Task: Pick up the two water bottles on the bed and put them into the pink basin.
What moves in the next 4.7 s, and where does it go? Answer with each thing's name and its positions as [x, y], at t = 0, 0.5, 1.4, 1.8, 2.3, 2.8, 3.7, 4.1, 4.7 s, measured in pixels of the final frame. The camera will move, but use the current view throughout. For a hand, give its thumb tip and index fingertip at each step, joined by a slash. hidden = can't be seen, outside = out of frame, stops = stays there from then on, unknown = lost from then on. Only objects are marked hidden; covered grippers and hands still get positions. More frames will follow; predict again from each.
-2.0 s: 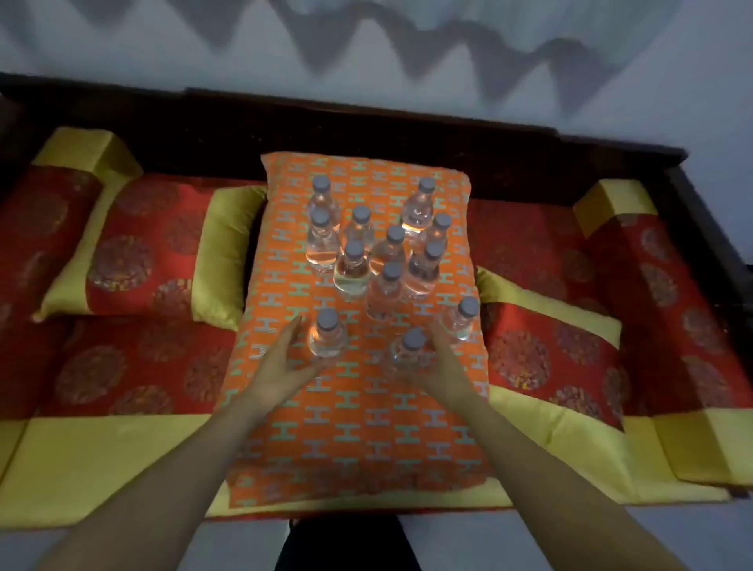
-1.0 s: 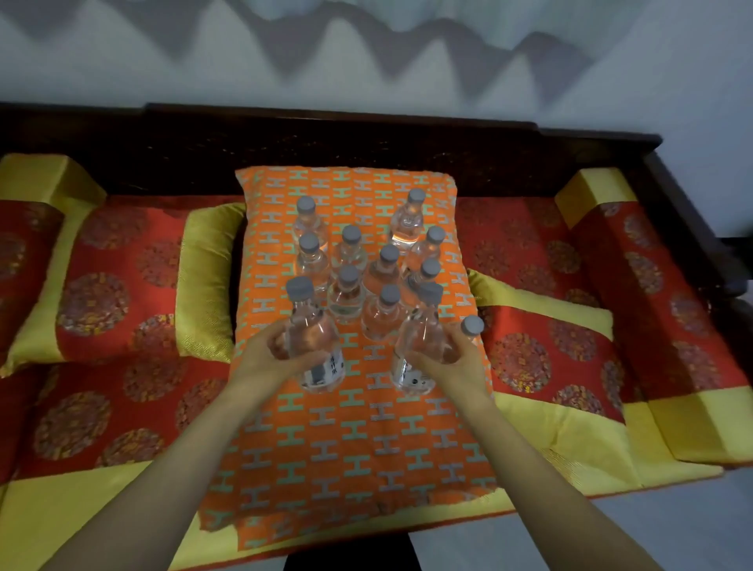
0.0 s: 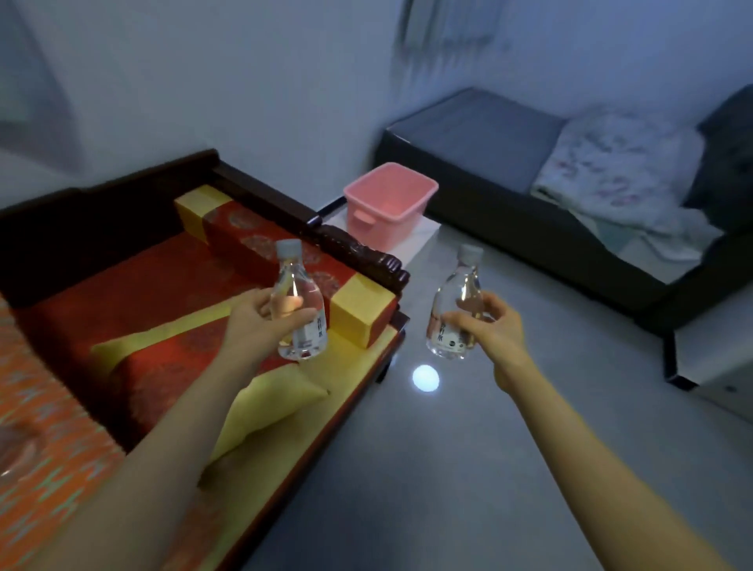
clear water bottle with grey cap and white label: [296, 304] [416, 249] [442, 164] [415, 153] [393, 168] [383, 195] [389, 180] [393, 179] [410, 146]
clear water bottle with grey cap and white label: [455, 305] [530, 262] [500, 161] [458, 143] [413, 164] [397, 188] [398, 176] [399, 176] [417, 141]
left hand: [313, 316]/[301, 298] [425, 260]/[409, 247] [448, 174]/[430, 173] [422, 160]/[401, 165] [405, 174]/[386, 175] [392, 201]/[375, 199] [391, 184]/[384, 184] [394, 187]/[389, 182] [375, 122]/[359, 118]
right hand: [444, 319]/[460, 299] [520, 271]/[530, 260] [495, 170]/[500, 163] [457, 155]/[456, 148] [410, 172]/[409, 168] [394, 196]/[393, 191] [398, 177]/[396, 180] [400, 179]/[398, 180] [392, 111]/[382, 111]

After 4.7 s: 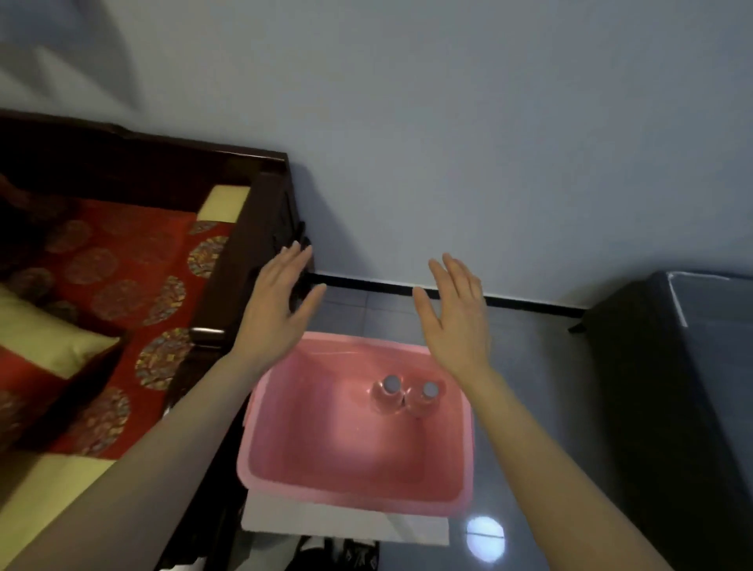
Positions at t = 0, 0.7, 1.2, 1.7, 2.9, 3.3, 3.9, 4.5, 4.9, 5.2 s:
right hand: [422, 289]/[433, 267] outside outside outside outside outside outside outside outside outside

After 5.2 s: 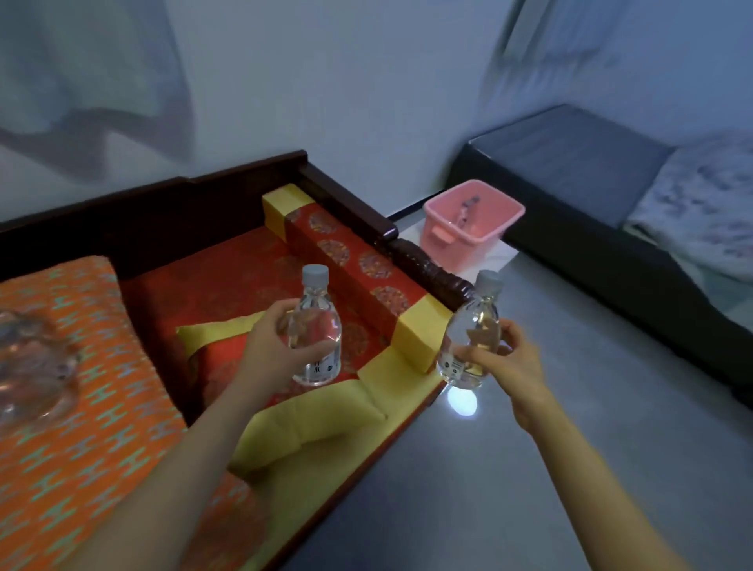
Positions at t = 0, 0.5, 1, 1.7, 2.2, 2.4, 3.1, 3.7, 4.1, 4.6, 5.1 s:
clear water bottle with grey cap and white label: [315, 328] [483, 292] [547, 224] [544, 177] [498, 170] [488, 173] [447, 223] [450, 217] [450, 212] [452, 208] [499, 156]
clear water bottle with grey cap and white label: [471, 333] [603, 288] [639, 228] [589, 168] [526, 162] [507, 169] [458, 228] [464, 212] [459, 210] [463, 200] [506, 153]
left hand: [335, 349]/[311, 308] [495, 309]/[475, 280] [555, 236]/[535, 218] [546, 187]/[527, 176] [506, 177]/[482, 172] [498, 176]/[472, 177] [455, 222]/[443, 221] [453, 216]/[449, 213] [452, 212]/[449, 208] [457, 209]/[448, 203] [466, 126]/[449, 106]
right hand: [452, 356]/[476, 330] [594, 306]/[606, 286] [634, 236]/[644, 223] [589, 180]/[585, 171] [527, 172]/[523, 165] [510, 179]/[506, 169] [460, 233]/[455, 222] [464, 210]/[462, 210] [465, 211]/[458, 208] [467, 198]/[459, 196] [487, 111]/[473, 104]

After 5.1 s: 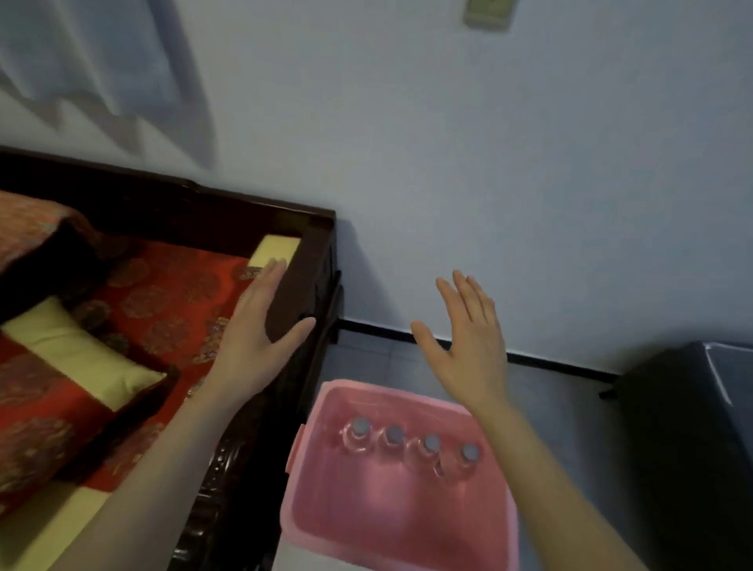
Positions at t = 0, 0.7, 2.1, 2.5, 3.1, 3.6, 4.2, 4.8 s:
right hand: [418, 319]/[439, 283] outside outside outside outside outside outside outside

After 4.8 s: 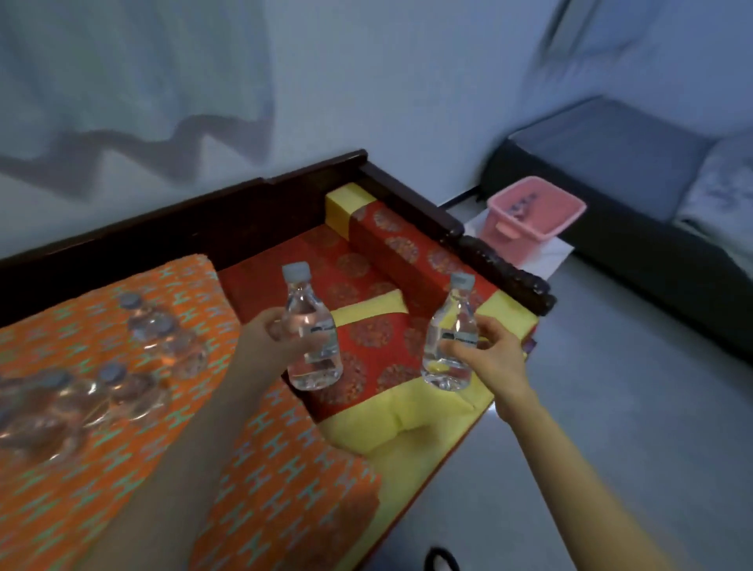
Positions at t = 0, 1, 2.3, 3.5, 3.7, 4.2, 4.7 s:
clear water bottle with grey cap and dark label: [309, 331] [603, 228] [562, 186] [531, 221] [535, 213] [541, 211] [544, 214]
clear water bottle with grey cap and dark label: [451, 334] [719, 246] [601, 169] [548, 205] [548, 204] [551, 202] [560, 194]
left hand: [325, 339]/[304, 325] [620, 236]/[593, 221] [576, 187]/[552, 182] [540, 222]/[520, 217] [539, 213]/[532, 209] [545, 213]/[539, 207] [551, 194]/[537, 192]
right hand: [441, 349]/[457, 326] [714, 250]/[727, 239] [599, 175]/[594, 167] [551, 209]/[540, 202] [551, 206]/[543, 205] [557, 205]/[554, 202] [556, 175]/[547, 177]

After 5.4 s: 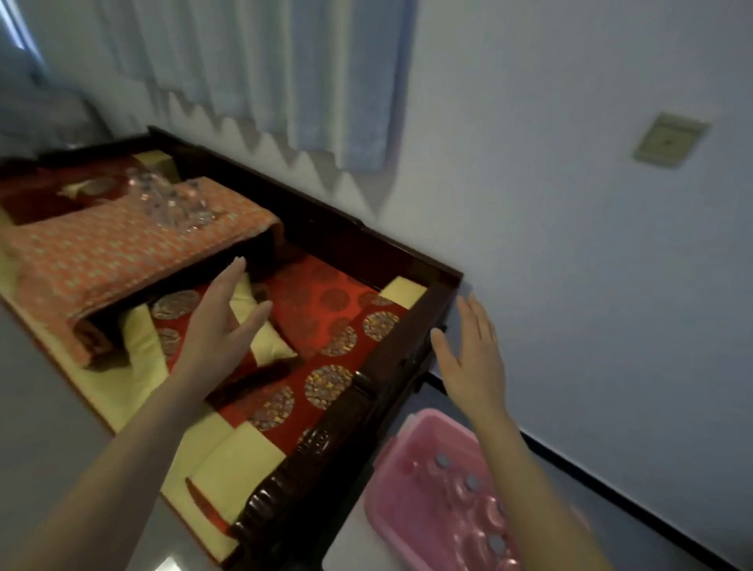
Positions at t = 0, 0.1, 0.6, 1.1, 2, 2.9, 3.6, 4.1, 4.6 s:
clear water bottle with grey cap and dark label: hidden hidden hidden [134, 192] [134, 192] [134, 194] [131, 200] [112, 176] [92, 207]
clear water bottle with grey cap and dark label: hidden hidden hidden hidden [9, 145] [115, 175] [115, 178] [79, 170] outside
left hand: [270, 299]/[243, 251] [161, 301]/[124, 256] outside outside outside [108, 182]/[128, 170] [106, 185]/[126, 181] [76, 154]/[97, 159] [31, 188]/[67, 187]
right hand: [435, 327]/[461, 293] [370, 315]/[397, 278] [38, 301]/[84, 253] outside/[16, 191] outside/[32, 159] [115, 193]/[134, 183] [113, 191]/[137, 193] [85, 192]/[101, 191] outside/[2, 241]

